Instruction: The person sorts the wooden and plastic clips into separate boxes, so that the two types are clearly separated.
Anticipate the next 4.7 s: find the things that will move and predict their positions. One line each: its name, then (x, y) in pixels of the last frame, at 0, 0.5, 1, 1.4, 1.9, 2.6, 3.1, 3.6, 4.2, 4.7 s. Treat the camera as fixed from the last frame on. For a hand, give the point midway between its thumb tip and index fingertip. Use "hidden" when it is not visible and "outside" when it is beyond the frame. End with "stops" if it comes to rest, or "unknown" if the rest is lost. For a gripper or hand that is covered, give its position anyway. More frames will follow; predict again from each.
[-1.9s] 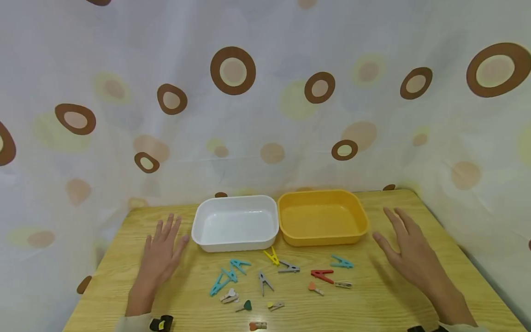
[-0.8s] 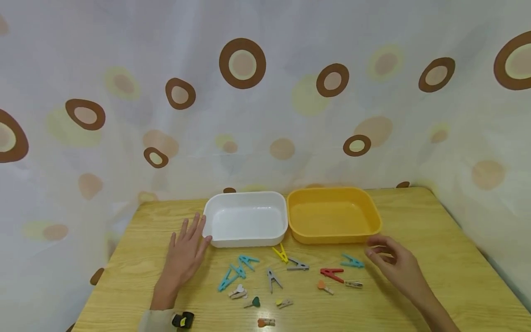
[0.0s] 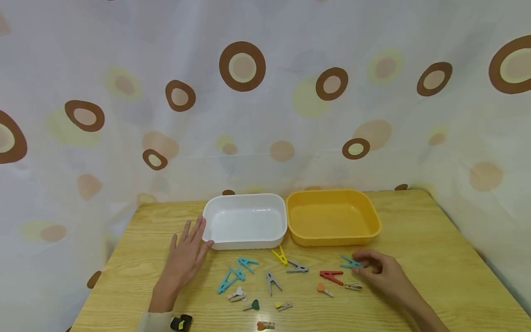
light blue plastic clip: (353, 264) (354, 264) (353, 264) (353, 263) (349, 259) (326, 244) (307, 235) (280, 227) (257, 221) (238, 221)
right hand: (354, 258) (358, 262) (357, 261) (358, 259) (354, 255) (334, 242) (315, 234) (290, 227) (267, 220) (250, 219)

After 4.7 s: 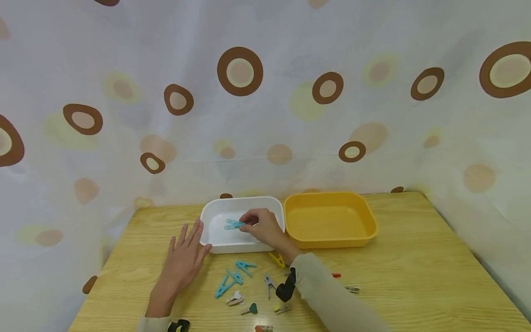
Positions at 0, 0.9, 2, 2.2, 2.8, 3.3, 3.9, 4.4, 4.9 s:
light blue plastic clip: (236, 224) (220, 229) (220, 239) stops
right hand: (247, 222) (233, 226) (238, 223) (240, 224) (259, 239) (282, 250) (309, 257) (326, 261) (332, 266)

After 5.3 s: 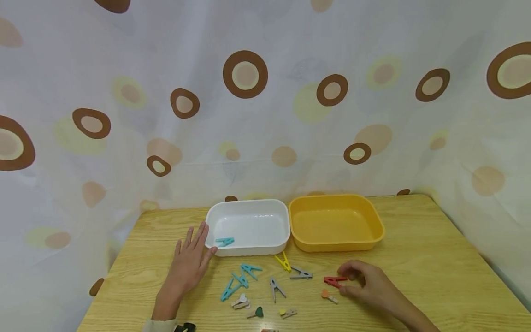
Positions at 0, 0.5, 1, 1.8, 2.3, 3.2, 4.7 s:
red plastic clip: (334, 281) (334, 281) (333, 277) (314, 265) (297, 251) (268, 235) (235, 225)
right hand: (340, 276) (340, 279) (338, 273) (321, 262) (306, 249) (279, 233) (245, 222)

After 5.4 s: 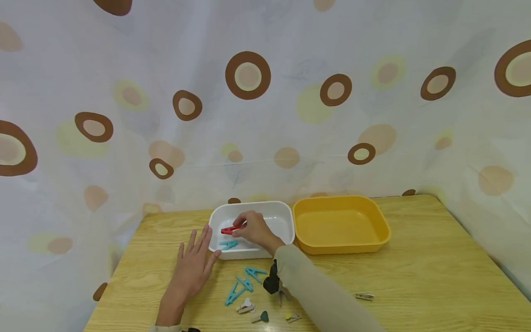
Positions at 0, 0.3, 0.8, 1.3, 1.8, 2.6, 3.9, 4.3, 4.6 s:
right hand: (240, 228) (240, 229) (240, 226) (244, 224) (249, 228) (274, 244) (308, 264) (310, 270) (312, 273)

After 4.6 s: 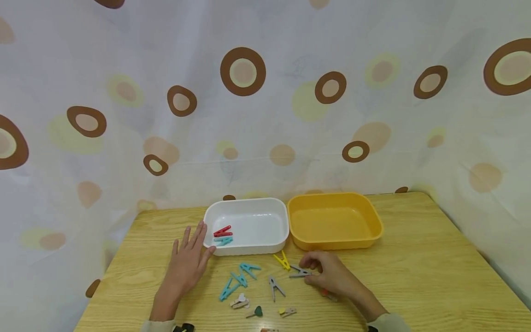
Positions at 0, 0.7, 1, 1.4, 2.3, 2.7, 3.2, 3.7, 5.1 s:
gray plastic clip: (300, 272) (301, 271) (300, 268) (292, 264) (258, 237) (247, 228) (236, 219) (230, 217) (223, 223)
right hand: (306, 269) (307, 268) (306, 265) (300, 261) (266, 236) (256, 226) (246, 218) (241, 214) (234, 213)

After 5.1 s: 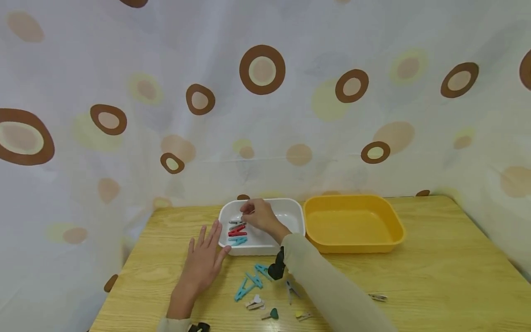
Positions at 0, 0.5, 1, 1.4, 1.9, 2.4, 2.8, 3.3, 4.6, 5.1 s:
right hand: (249, 213) (258, 214) (271, 224) (283, 232) (294, 247) (299, 253) (304, 258) (304, 261) (306, 260) (299, 256)

